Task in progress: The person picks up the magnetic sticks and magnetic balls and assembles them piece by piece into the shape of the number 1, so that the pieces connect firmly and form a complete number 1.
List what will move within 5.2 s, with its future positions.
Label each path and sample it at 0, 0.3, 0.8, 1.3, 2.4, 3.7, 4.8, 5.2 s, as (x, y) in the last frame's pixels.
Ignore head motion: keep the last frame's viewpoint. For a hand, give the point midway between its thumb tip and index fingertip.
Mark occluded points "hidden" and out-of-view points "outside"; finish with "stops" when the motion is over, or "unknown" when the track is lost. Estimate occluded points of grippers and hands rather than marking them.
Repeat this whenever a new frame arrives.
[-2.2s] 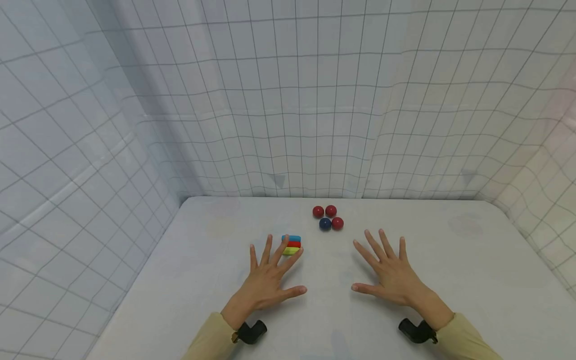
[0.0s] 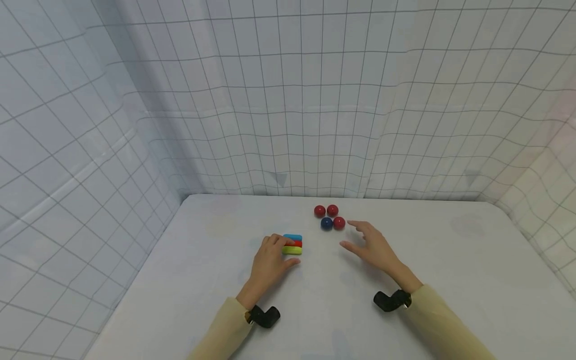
yellow magnetic stick: (292, 250) (292, 250) (292, 250) (292, 251) (292, 253) (298, 256) (319, 254) (322, 253)
red magnetic ball: (339, 223) (339, 223) (339, 223) (339, 223) (342, 225) (344, 233) stops
left hand: (286, 252) (286, 252) (287, 252) (286, 253) (286, 254) (292, 257) (313, 254) (316, 253)
right hand: (335, 233) (333, 226) (332, 219) (328, 219) (330, 225) (335, 232) stops

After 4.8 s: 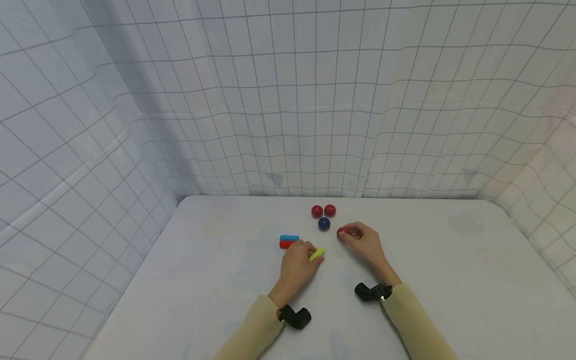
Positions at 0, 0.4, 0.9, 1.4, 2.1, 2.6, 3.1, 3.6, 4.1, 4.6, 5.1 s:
yellow magnetic stick: (317, 254) (319, 253) (322, 251) (324, 249) (328, 247) (330, 244) stops
left hand: (310, 255) (313, 254) (316, 251) (318, 249) (321, 247) (323, 245) stops

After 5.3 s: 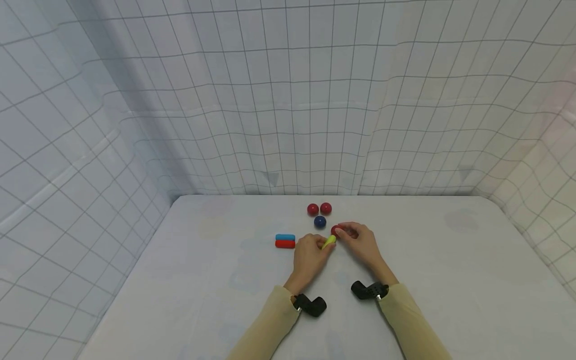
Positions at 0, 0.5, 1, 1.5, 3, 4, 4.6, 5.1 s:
left hand: (322, 243) (323, 243) (323, 243) (323, 243) (322, 239) (313, 226) (315, 220) (316, 221)

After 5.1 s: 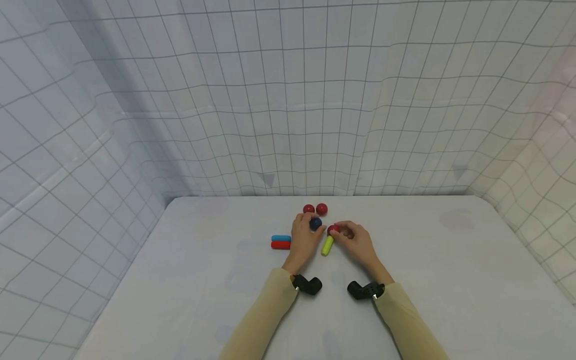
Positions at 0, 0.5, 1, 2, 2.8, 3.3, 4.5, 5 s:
dark blue magnetic ball: (315, 224) (315, 227) (314, 230) (315, 239) (314, 247) (313, 252) stops
left hand: (312, 221) (312, 224) (312, 227) (309, 235) (308, 246) (307, 252) stops

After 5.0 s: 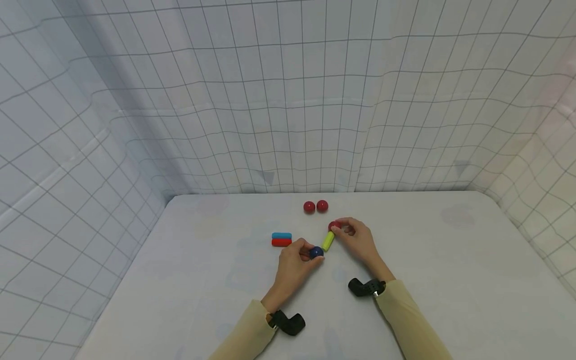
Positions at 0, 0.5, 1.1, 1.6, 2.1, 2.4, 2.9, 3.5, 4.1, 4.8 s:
yellow magnetic stick: (328, 241) (328, 240) (328, 240) (328, 239) (329, 240) (330, 240) (330, 239) (330, 238) (332, 235) (335, 231)
dark blue magnetic ball: (317, 253) (318, 253) (319, 252) (321, 253) (321, 253) (323, 254) (324, 254) (325, 252) (327, 249) (332, 245)
left hand: (310, 254) (311, 253) (313, 254) (314, 254) (315, 254) (315, 255) (315, 255) (316, 253) (319, 250) (322, 246)
right hand: (325, 225) (325, 225) (325, 225) (325, 225) (325, 224) (326, 225) (327, 224) (334, 223) (334, 237) (329, 241)

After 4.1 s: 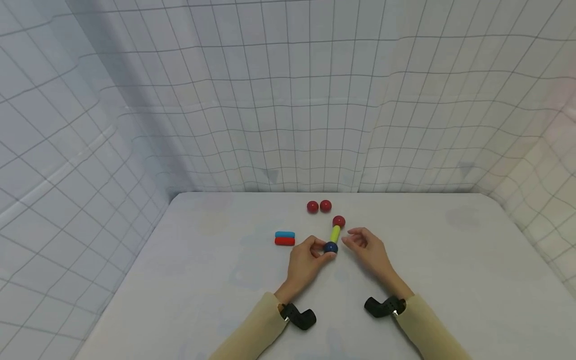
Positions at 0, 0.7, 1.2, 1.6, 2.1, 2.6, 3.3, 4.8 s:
dark blue magnetic ball: (330, 248) (335, 245) (335, 244) (337, 244) (338, 243) stops
left hand: (322, 249) (325, 245) (326, 245) (327, 244) (327, 243) (327, 243) (328, 242) (304, 240)

